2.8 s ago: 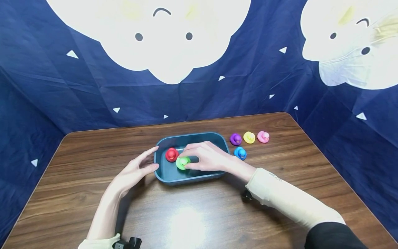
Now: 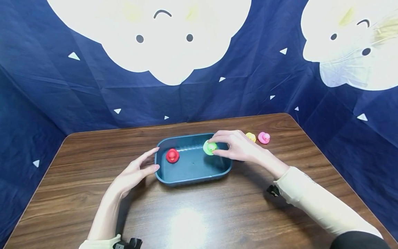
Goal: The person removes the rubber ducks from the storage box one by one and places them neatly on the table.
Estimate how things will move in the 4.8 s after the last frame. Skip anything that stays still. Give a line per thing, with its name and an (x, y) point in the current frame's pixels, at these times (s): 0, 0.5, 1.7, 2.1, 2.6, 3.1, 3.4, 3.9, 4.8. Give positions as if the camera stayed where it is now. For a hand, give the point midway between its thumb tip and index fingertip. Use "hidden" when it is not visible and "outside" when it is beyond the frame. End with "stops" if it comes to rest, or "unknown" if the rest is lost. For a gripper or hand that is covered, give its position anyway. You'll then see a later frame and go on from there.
green rubber duck: (210, 147) (214, 146) (226, 142) (230, 142) (236, 143) (243, 144) (245, 145) (250, 147) (255, 151)
right hand: (205, 149) (209, 148) (222, 145) (227, 145) (233, 145) (240, 146) (243, 147) (247, 148) (253, 152)

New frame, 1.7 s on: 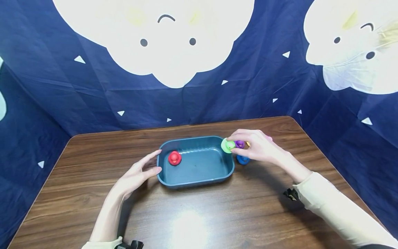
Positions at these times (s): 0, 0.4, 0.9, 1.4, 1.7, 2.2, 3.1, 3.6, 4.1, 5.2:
green rubber duck: (228, 145) (233, 145) (238, 146) (245, 147) (247, 148) (252, 150) (257, 154) stops
right hand: (224, 148) (229, 147) (235, 148) (242, 148) (245, 149) (250, 151) (255, 155) (255, 156) (255, 156) (254, 152)

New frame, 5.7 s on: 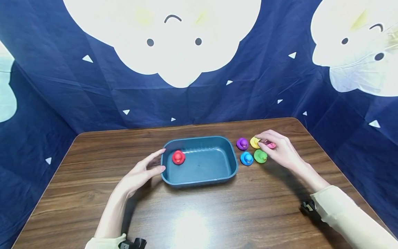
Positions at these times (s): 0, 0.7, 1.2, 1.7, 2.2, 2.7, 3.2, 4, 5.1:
right hand: (253, 141) (240, 141) (225, 139) (213, 140) (203, 141) (191, 145) (181, 149) (171, 153) (170, 158)

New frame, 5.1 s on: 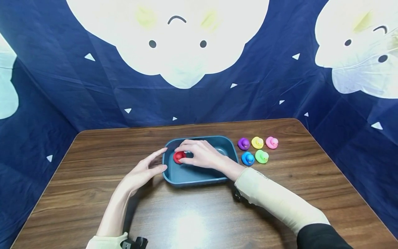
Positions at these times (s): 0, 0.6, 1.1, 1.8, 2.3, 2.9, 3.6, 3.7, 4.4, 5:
red rubber duck: (180, 157) (180, 157) (180, 158) (180, 158) (183, 158) (188, 157) (193, 155) (194, 155) (205, 149) (213, 147)
right hand: (171, 157) (171, 160) (172, 160) (172, 160) (175, 160) (181, 159) (186, 157) (187, 157) (198, 152) (208, 150)

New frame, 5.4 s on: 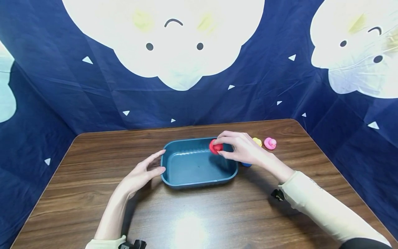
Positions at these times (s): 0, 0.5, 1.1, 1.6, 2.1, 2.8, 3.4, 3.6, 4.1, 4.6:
red rubber duck: (216, 147) (223, 145) (233, 143) (242, 144) (249, 144) (260, 144) (270, 145) (272, 147) (275, 151) (274, 154)
right hand: (211, 150) (218, 147) (230, 146) (239, 147) (247, 147) (259, 146) (267, 147) (270, 148) (272, 153) (272, 156)

